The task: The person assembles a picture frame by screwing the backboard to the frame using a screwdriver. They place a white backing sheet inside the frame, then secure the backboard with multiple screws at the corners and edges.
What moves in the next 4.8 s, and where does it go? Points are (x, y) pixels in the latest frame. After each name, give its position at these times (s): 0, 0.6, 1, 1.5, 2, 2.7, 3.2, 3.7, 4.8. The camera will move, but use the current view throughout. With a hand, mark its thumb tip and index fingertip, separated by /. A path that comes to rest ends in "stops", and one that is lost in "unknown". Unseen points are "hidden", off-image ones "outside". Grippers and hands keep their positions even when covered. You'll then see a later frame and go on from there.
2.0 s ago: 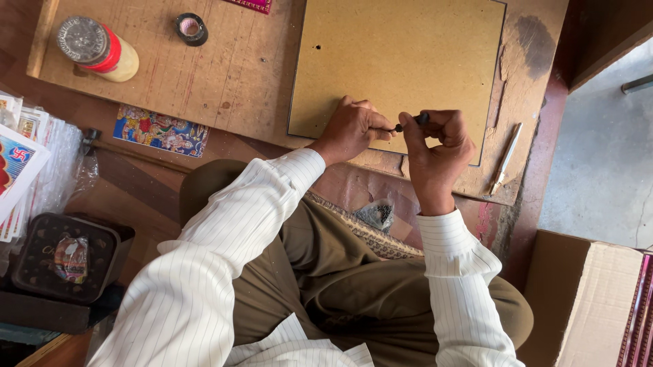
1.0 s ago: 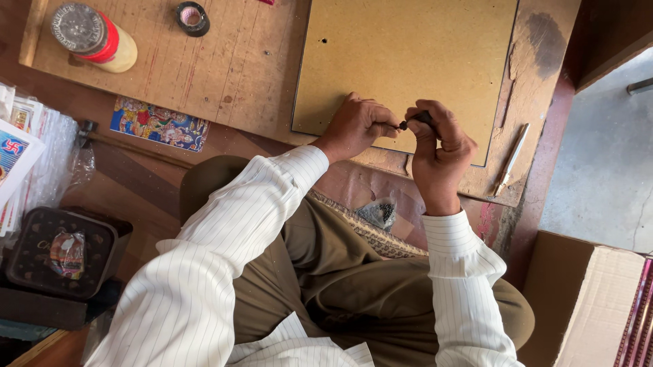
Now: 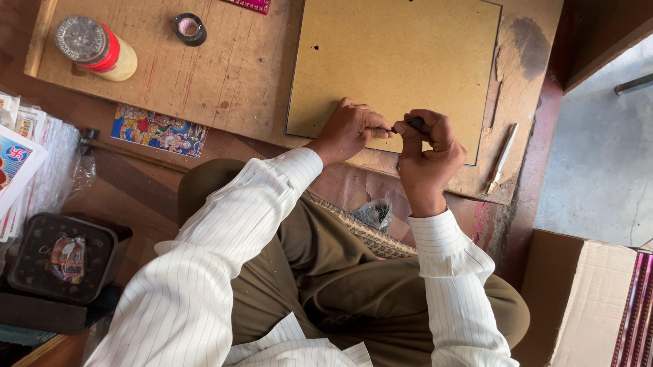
picture frame with brown backboard: (393, 69) (393, 69) (391, 66) (384, 75) (380, 66) (379, 54) (382, 66) stops
black-handled screwdriver: (406, 125) (465, 161) (480, 163) (450, 192) (417, 231) (421, 210) (425, 191) (436, 186) (432, 186)
left hand: (389, 134)/(390, 134) (378, 120)/(382, 111) (327, 87)/(308, 48) (333, 62)/(325, 38) (381, 147)/(402, 131) (387, 158)/(399, 135) (405, 179)/(409, 176) (405, 152)/(410, 152) (401, 153)/(406, 151)
right hand: (402, 122)/(413, 118) (484, 138)/(482, 129) (451, 155)/(465, 163) (430, 183)/(437, 187) (379, 215)/(381, 215) (387, 203)/(387, 200) (414, 177)/(406, 181) (424, 170)/(425, 170) (418, 169)/(420, 168)

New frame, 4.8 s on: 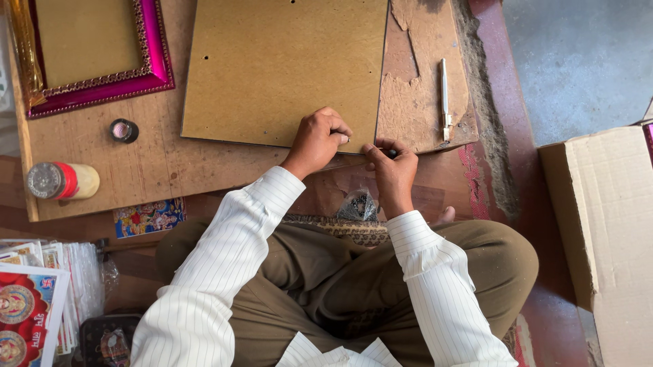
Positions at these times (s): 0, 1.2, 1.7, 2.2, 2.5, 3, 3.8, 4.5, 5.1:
black-handled screwdriver: (391, 154) (384, 125) (374, 135) (372, 135) (371, 135) (374, 135) (375, 123) stops
left hand: (345, 138)/(348, 133) (350, 132)/(352, 130) (355, 133)/(357, 133) (357, 132)/(357, 132) (356, 131)/(358, 131) (354, 131)/(357, 131) (353, 131)/(358, 131) (355, 132)/(359, 132) (371, 134)/(366, 131)
right hand: (367, 145)/(372, 142) (382, 114)/(389, 91) (372, 133)/(381, 101) (369, 136)/(377, 109) (368, 134)/(375, 109) (362, 131)/(376, 113) (372, 122)/(386, 88) (376, 122)/(387, 92) (366, 118)/(371, 92)

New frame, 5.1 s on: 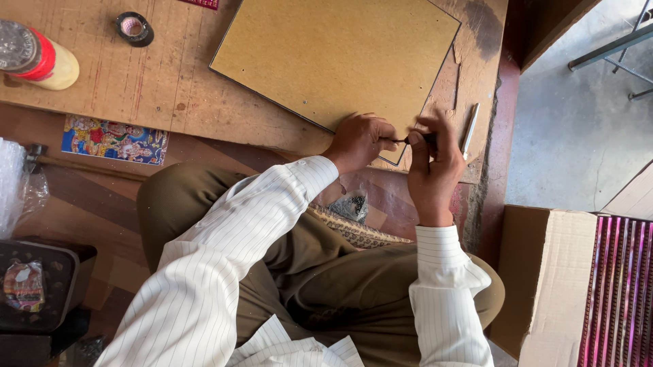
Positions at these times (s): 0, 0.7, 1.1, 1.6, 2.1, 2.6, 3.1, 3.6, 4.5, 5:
left hand: (397, 146)/(393, 142) (397, 144)/(399, 140) (396, 144)/(396, 137) (398, 145)/(396, 138) (395, 144)/(395, 138) (395, 145)/(396, 140) (395, 145)/(396, 138) (380, 141)/(389, 139) (372, 142)/(380, 137) (374, 144)/(375, 140)
right hand: (412, 132)/(430, 112) (410, 126)/(420, 125) (406, 127)/(423, 124) (406, 124)/(421, 124) (404, 126)/(420, 125) (403, 128)/(420, 127) (409, 130)/(419, 129) (426, 132)/(417, 123) (394, 128)/(414, 134) (409, 134)/(412, 121)

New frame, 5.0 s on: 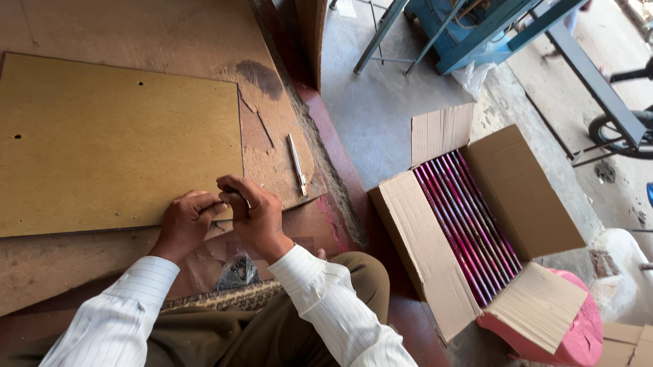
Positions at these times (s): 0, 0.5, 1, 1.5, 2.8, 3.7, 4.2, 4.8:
picture frame with brown backboard: (114, 150) (114, 150) (132, 146) (155, 146) (158, 135) stops
black-handled screwdriver: (227, 196) (252, 185) (259, 203) (262, 242) (217, 251) (222, 241) stops
left hand: (222, 208)/(221, 204) (183, 192)/(178, 182) (28, 205)/outside (147, 235)/(85, 219) (197, 238)/(200, 237) (155, 226)/(156, 226) (159, 229)/(163, 229) (158, 225)/(159, 226)
right hand: (229, 189)/(223, 179) (272, 181)/(269, 161) (252, 207)/(254, 198) (245, 239)/(246, 240) (202, 245)/(198, 240) (201, 240)/(204, 235) (200, 243)/(203, 236) (198, 245)/(203, 236)

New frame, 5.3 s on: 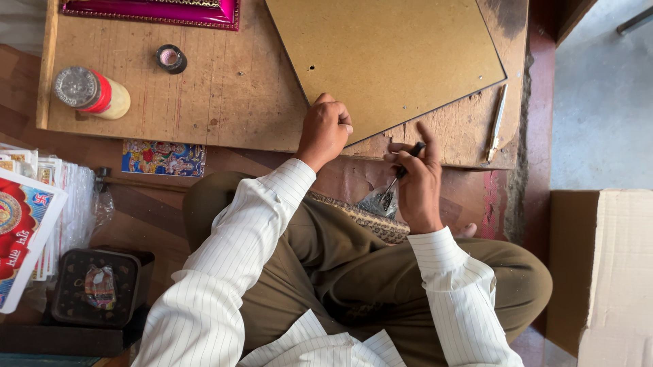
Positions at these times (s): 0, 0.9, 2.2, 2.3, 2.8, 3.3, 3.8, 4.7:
black-handled screwdriver: (405, 165) (379, 116) (369, 113) (371, 113) (375, 106) (367, 106) (368, 103) (364, 108)
left hand: (348, 127)/(344, 128) (349, 123)/(349, 125) (367, 127)/(366, 122) stops
right hand: (403, 152)/(416, 126) (378, 118)/(395, 80) (370, 112)/(380, 85) (368, 108)/(379, 92) (361, 98)/(380, 94) (360, 100)/(370, 91) (368, 101)/(372, 82) (363, 101)/(363, 90)

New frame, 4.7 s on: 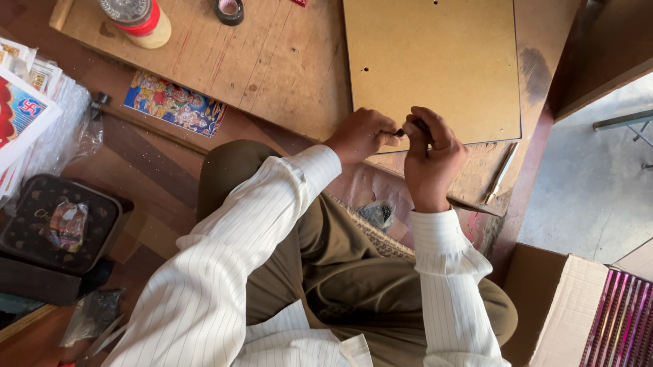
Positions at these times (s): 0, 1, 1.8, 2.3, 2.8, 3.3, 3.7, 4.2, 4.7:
picture frame with brown backboard: (433, 61) (433, 61) (433, 61) (433, 61) (433, 61) (433, 61) (436, 74) (419, 76) (418, 76)
black-handled screwdriver: (410, 128) (411, 126) (412, 127) (412, 125) (413, 127) (414, 127) (387, 192) (462, 163) (452, 206)
left hand: (399, 141)/(397, 135) (398, 140)/(393, 136) (400, 139)/(399, 132) (403, 137)/(396, 136) (401, 139)/(398, 136) (399, 138)/(398, 134) (403, 22)/outside (357, 81)/(333, 36) (377, 157)/(388, 140)
right hand: (412, 122)/(416, 113) (418, 118)/(422, 111) (409, 118)/(421, 119) (417, 119)/(422, 112) (410, 119)/(423, 122) (414, 118)/(427, 123) (404, 163)/(403, 159) (445, 163)/(455, 148) (407, 170)/(425, 146)

